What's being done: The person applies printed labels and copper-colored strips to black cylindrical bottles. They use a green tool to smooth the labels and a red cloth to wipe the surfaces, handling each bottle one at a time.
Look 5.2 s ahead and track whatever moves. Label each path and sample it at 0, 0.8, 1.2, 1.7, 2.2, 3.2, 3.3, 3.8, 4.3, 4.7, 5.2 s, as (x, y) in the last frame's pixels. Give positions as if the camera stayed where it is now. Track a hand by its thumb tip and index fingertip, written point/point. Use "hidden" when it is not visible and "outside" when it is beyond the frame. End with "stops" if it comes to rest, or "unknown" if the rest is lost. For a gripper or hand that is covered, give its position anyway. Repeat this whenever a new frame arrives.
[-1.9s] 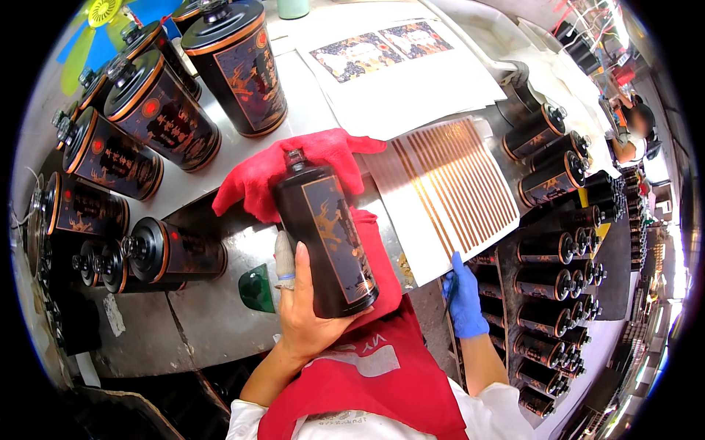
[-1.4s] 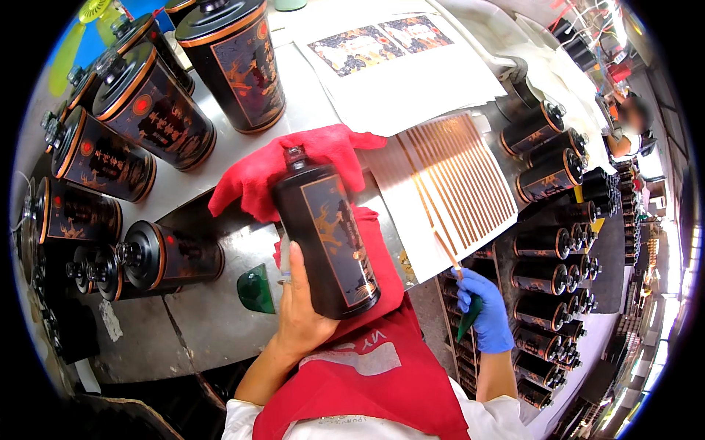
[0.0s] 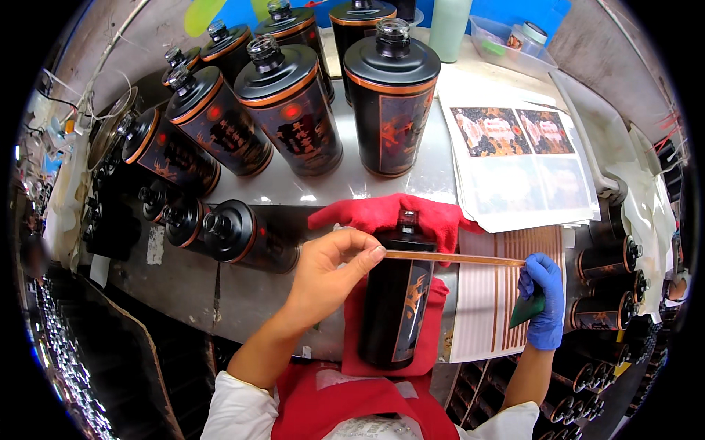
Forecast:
copper-colored strip: (454, 258) (451, 253) (452, 255) (443, 243) (424, 248) (410, 247) (410, 246) (400, 247) (398, 247) (404, 249) (404, 245)
green plastic scraper: (527, 309) (521, 300) (517, 298) (513, 293) (497, 301) (473, 297) (472, 297) (470, 296) (467, 296) (465, 295) (457, 313)
left hand: (380, 253)/(378, 252) (385, 240)/(374, 236) (390, 241)/(366, 239) (424, 346)/(411, 300) (385, 376)/(371, 312) (396, 389)/(390, 335) (413, 381)/(423, 336) (405, 382)/(409, 329) (405, 378)/(413, 336) (393, 375)/(397, 325) (407, 238)/(374, 186)
right hand: (528, 263)/(528, 270) (522, 256)/(523, 262) (516, 257)/(517, 262) (511, 249)/(511, 254) (488, 254)/(487, 258) (455, 250)/(456, 255) (455, 250)/(456, 253) (429, 253)/(429, 255) (427, 249)/(431, 250) (446, 247)/(451, 251) (473, 274)/(457, 273)

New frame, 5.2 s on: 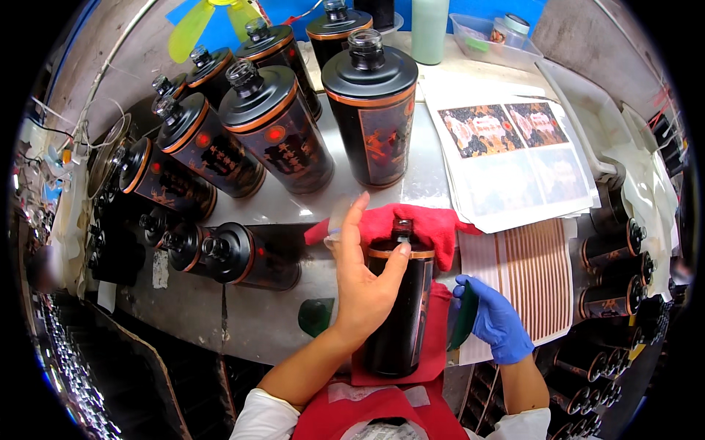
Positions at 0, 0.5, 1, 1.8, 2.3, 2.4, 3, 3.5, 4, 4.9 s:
black labeled cylindrical bottle: (401, 302) (399, 295) (398, 302) (391, 293) (395, 295) (398, 303) (403, 306) (424, 317) (398, 300) (398, 303)
copper-colored strip: (401, 254) (401, 253) (401, 252) (390, 248) (395, 249) (404, 251) (413, 254) (427, 261) (405, 241) (402, 239)
copper-colored strip: (501, 292) (501, 292) (501, 292) (501, 292) (501, 292) (501, 292) (501, 292) (501, 292) (503, 337) (416, 405)
green plastic scraper: (463, 316) (465, 260) (454, 270) (432, 267) (435, 267) (454, 272) (473, 300) (479, 379) (499, 406) (510, 404)
left hand: (404, 246)/(367, 197) (440, 367)/(414, 298) (396, 375)/(356, 300) (412, 370)/(429, 340) (412, 369)/(411, 327) (401, 375)/(379, 321) (404, 355)/(375, 262) (423, 374)/(419, 298) (391, 358)/(371, 315) (362, 401)/(357, 400)
right hand: (476, 276)/(460, 276) (464, 248)/(476, 215) (449, 259)/(462, 235) (430, 253)/(440, 226) (433, 253)/(442, 228) (453, 257)/(461, 238) (483, 285)/(484, 267) (503, 344)/(498, 349) (509, 372)/(506, 358) (504, 366)/(504, 365)

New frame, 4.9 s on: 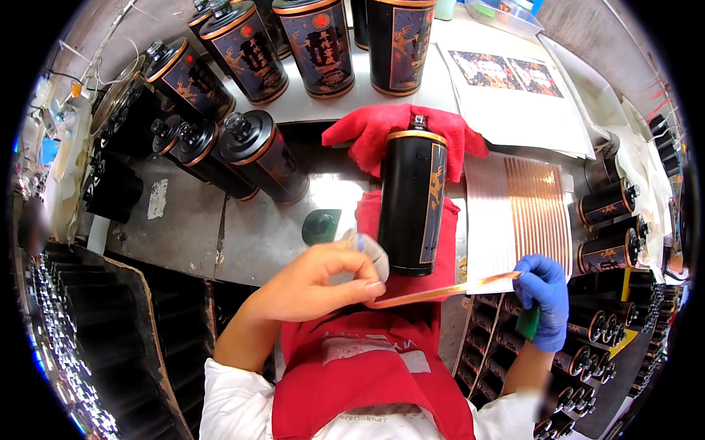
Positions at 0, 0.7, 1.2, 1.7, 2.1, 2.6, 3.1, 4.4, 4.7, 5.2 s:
copper-colored strip: (443, 291) (511, 284) (463, 261) (459, 258) (461, 257) (460, 258) (449, 268) (422, 254) (411, 250) (410, 254)
green plastic scraper: (529, 322) (543, 338) (520, 314) (522, 304) (524, 305) (520, 306) (514, 302) (462, 319) (450, 317) (455, 315)
left hand: (379, 293)/(371, 298) (428, 329)/(424, 322) (396, 274)/(391, 274) (390, 269)/(374, 239) (405, 269)/(375, 214) (402, 273)/(371, 215) (421, 287)/(413, 217) (413, 270)/(411, 205) (415, 283)/(390, 206) (406, 292)/(380, 204)
right hand: (520, 277)/(519, 277) (525, 311)/(529, 306) (509, 278)/(509, 281) (510, 271)/(510, 273) (512, 271)/(511, 274) (506, 272)/(507, 275) (502, 268)/(504, 270) (442, 277)/(444, 277) (432, 278)/(433, 277) (440, 276)/(443, 275)

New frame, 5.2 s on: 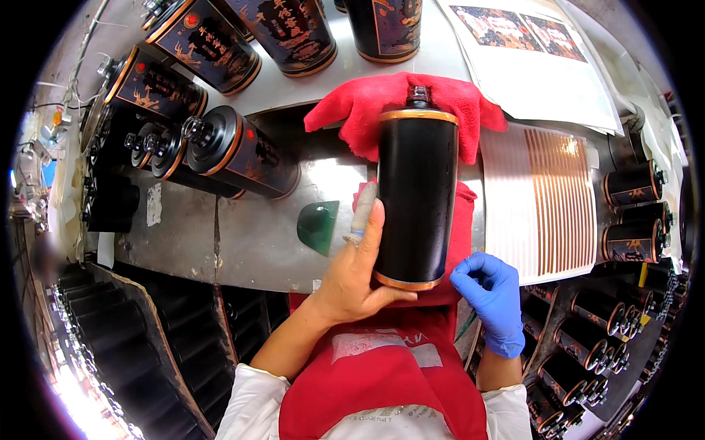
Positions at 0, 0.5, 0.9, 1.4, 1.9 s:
copper-colored strip: (408, 285) (402, 282) (422, 283) (409, 282) (398, 282)
green plastic scraper: (467, 322) (457, 322) (496, 264) (439, 308) (441, 306)
left hand: (413, 298)/(375, 203) (429, 279)/(382, 193) (438, 301)/(422, 203) (416, 274)/(428, 205) (406, 287)/(372, 205)
right hand: (452, 277)/(455, 276) (440, 271)/(441, 265) (514, 249)/(503, 232) (435, 305)/(450, 275) (434, 301)/(449, 276)

